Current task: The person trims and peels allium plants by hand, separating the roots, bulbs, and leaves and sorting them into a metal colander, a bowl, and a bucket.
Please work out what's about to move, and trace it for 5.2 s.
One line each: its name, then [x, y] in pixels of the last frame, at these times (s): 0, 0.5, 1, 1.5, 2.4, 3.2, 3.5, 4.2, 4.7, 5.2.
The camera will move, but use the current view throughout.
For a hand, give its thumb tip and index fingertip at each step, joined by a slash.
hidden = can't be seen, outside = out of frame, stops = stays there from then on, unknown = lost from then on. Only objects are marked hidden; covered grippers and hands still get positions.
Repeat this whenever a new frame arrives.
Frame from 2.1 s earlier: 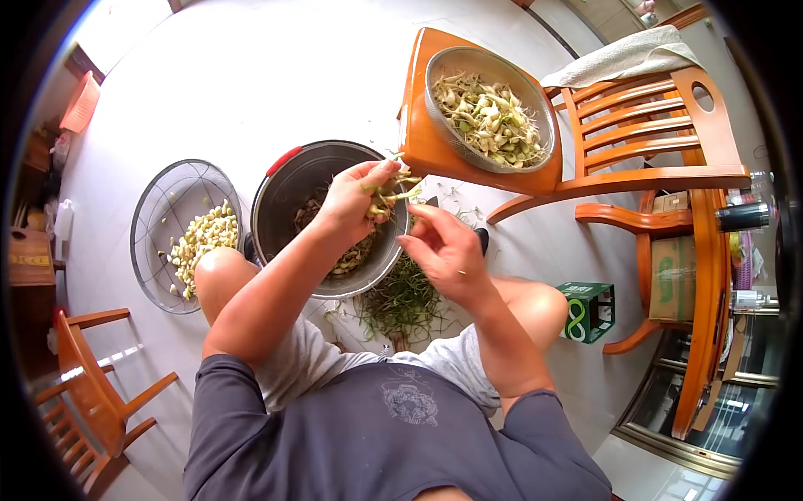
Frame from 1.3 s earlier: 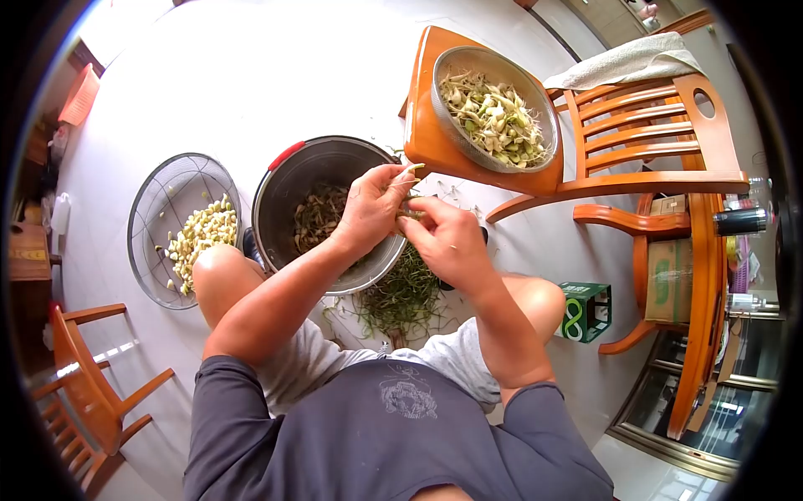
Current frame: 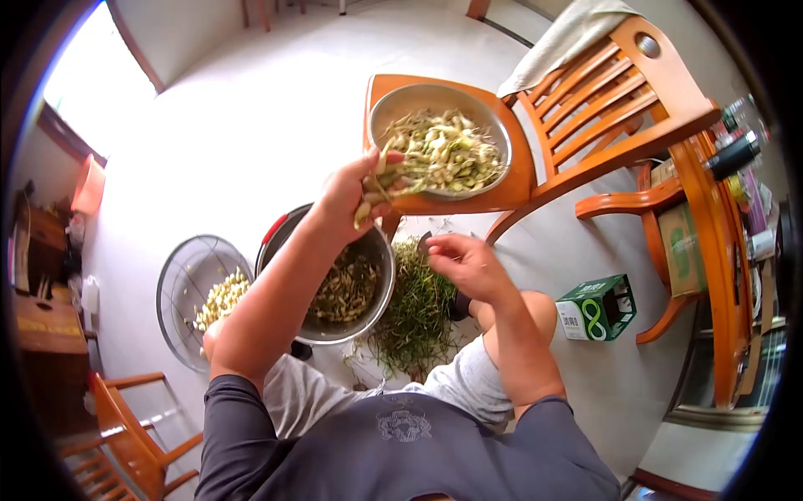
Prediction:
bunch of allium plants with green leaves and roots: hidden hidden hidden hidden hidden [306, 276] [300, 265] [292, 260] [300, 267] [287, 262]
left hand: [372, 151]/[400, 161] [434, 84]/[440, 94] [420, 87]/[419, 91] [389, 379]/[400, 362] [235, 291]/[229, 267] [281, 264]/[285, 268] [275, 251]/[313, 276] [273, 244]/[285, 243] [289, 248]/[301, 249] [275, 238]/[283, 245]
right hand: [434, 261]/[430, 246] [421, 310]/[423, 299] [418, 312]/[412, 293] [442, 253]/[439, 246] [334, 309]/[334, 309] [322, 268]/[318, 258] [320, 253]/[314, 246] [313, 254]/[305, 244] [321, 260]/[311, 250] [312, 243]/[311, 246]

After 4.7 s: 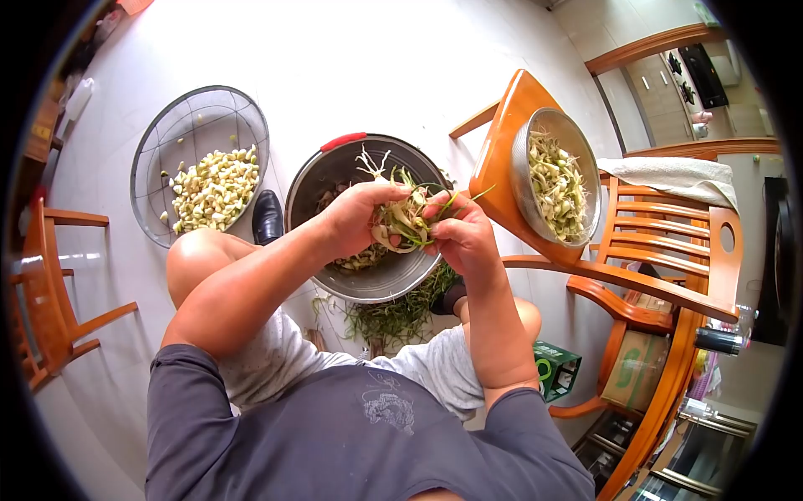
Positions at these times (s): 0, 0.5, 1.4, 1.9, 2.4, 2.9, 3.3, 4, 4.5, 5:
bunch of allium plants with green leaves and roots: [404, 217] [385, 199] [373, 201] [345, 163] [385, 222] [384, 220] [393, 223] [422, 248] [439, 227] [431, 230]
small allium bulb: hidden [429, 224] [434, 239] [424, 239] [416, 219] [418, 217] hidden hidden [561, 229] hidden
left hand: [404, 188]/[415, 197] [389, 164]/[389, 175] [381, 165]/[375, 176] [360, 137]/[349, 143] [404, 216]/[396, 224] [402, 217]/[393, 221] [411, 223]/[401, 226] [449, 247]/[437, 254] [465, 215]/[462, 222] [460, 219]/[458, 225]
right hand: [436, 226]/[432, 209] [432, 200]/[424, 200] [433, 218]/[425, 220] [432, 228]/[420, 218] [424, 221]/[420, 209] [424, 223]/[418, 216] [439, 212]/[439, 212] [453, 264]/[449, 250] [586, 208]/[566, 200] [465, 234]/[481, 179]

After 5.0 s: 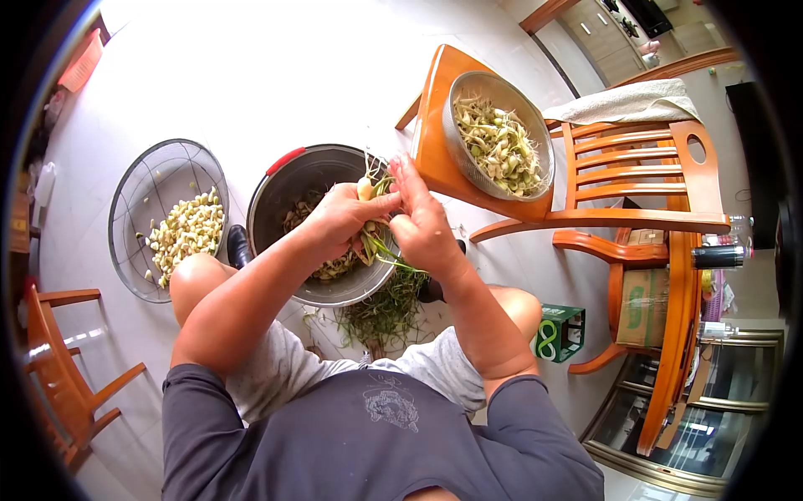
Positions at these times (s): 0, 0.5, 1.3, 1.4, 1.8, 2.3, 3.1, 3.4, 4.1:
bunch of allium plants with green leaves and roots: [370, 218] [362, 225] [355, 204] [340, 196] [362, 225] [384, 241] [393, 246] [366, 223] [358, 221]
allium bulb with thin green leaf: hidden hidden hidden hidden [398, 212] [419, 224] [422, 237] hidden hidden
left hand: [394, 200]/[395, 207] [390, 214]/[389, 215] [378, 178]/[377, 182] [357, 160]/[356, 166] [387, 205]/[383, 214] [416, 235]/[408, 245] [423, 240]/[420, 243] [395, 204]/[384, 224] [387, 207]/[397, 202]
right hand: [403, 213]/[405, 157] [398, 217]/[391, 202] [390, 233]/[387, 224] [399, 229]/[395, 218] [413, 199]/[402, 198] [423, 220]/[424, 224] [430, 238]/[425, 239] [531, 171]/[535, 162] [403, 229]/[402, 239]

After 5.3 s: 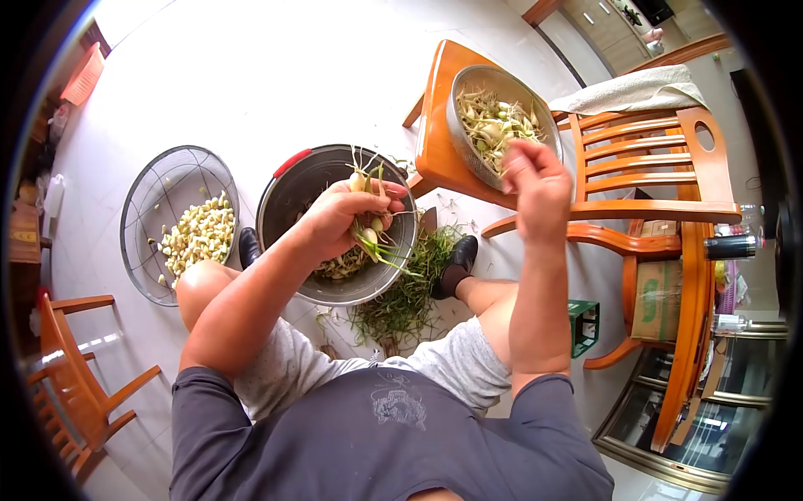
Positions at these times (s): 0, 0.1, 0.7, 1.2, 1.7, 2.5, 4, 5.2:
bunch of allium plants with green leaves and roots: [368, 213] [370, 216] [370, 215] [377, 223] [378, 236] [372, 228] [483, 152] [499, 211]
left hand: [387, 198]/[401, 193] [386, 210]/[406, 196] [398, 202]/[409, 205] [412, 214]/[419, 219] [413, 229]/[408, 232] [406, 209]/[398, 218] [500, 129]/[498, 136] [517, 190]/[508, 199]
right hand: [508, 151]/[506, 143] [529, 144]/[544, 130] [515, 134]/[511, 124] [437, 175]/[431, 173] [387, 199]/[385, 193] [397, 225]/[406, 180] [511, 203]/[507, 189] [515, 212]/[507, 217]

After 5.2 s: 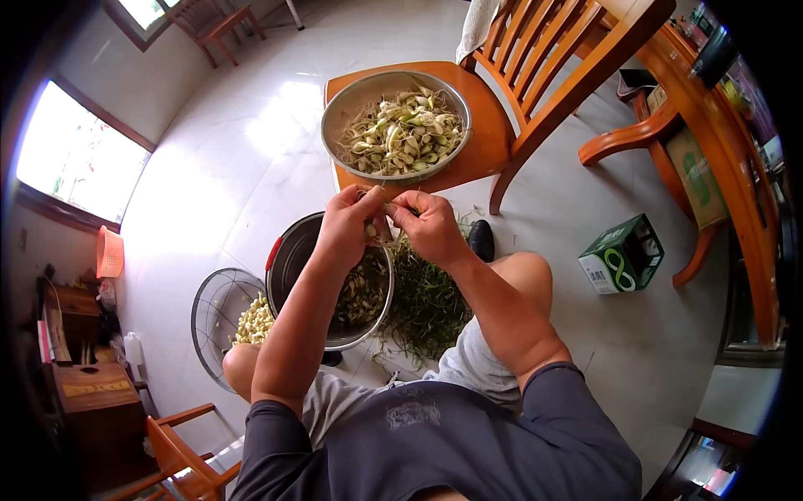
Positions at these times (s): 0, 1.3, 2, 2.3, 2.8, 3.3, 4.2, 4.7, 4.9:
bunch of allium plants with green leaves and roots: [375, 215] [375, 196] [380, 206] [374, 207] [364, 196] [385, 190] [355, 113] hidden hidden
left hand: [378, 188]/[381, 199] [344, 165]/[362, 166] [390, 205]/[384, 214] [368, 192]/[369, 207] [341, 173]/[360, 174] [366, 170]/[387, 172] [358, 108]/[368, 118] [382, 101]/[382, 117] [380, 104]/[380, 119]
right hand: [389, 207]/[391, 214] [374, 220]/[378, 209] [386, 213]/[389, 215] [387, 208]/[385, 216] [414, 212]/[412, 191] [389, 196]/[394, 184] [368, 114]/[377, 122] [398, 116]/[407, 126] [399, 131]/[395, 135]

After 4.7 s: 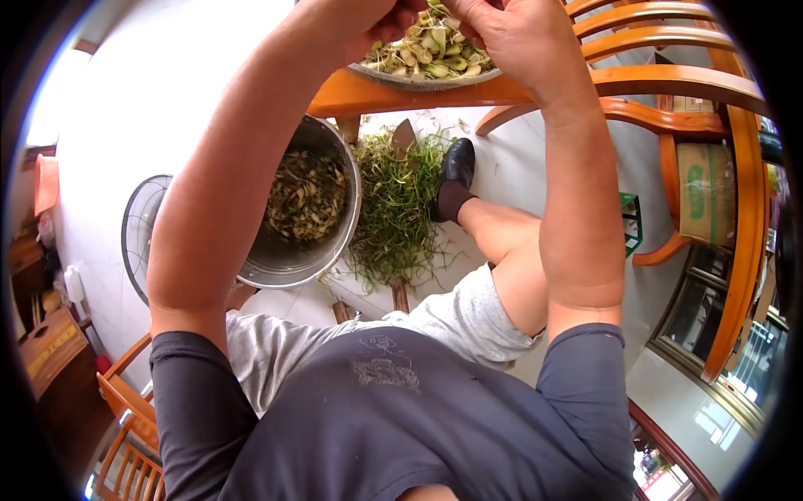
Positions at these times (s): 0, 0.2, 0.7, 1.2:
left hand: outside outside outside [159, 172]/[171, 172]
right hand: outside/[469, 13] [462, 15]/[450, 19] [386, 185]/[381, 184] [387, 191]/[387, 189]

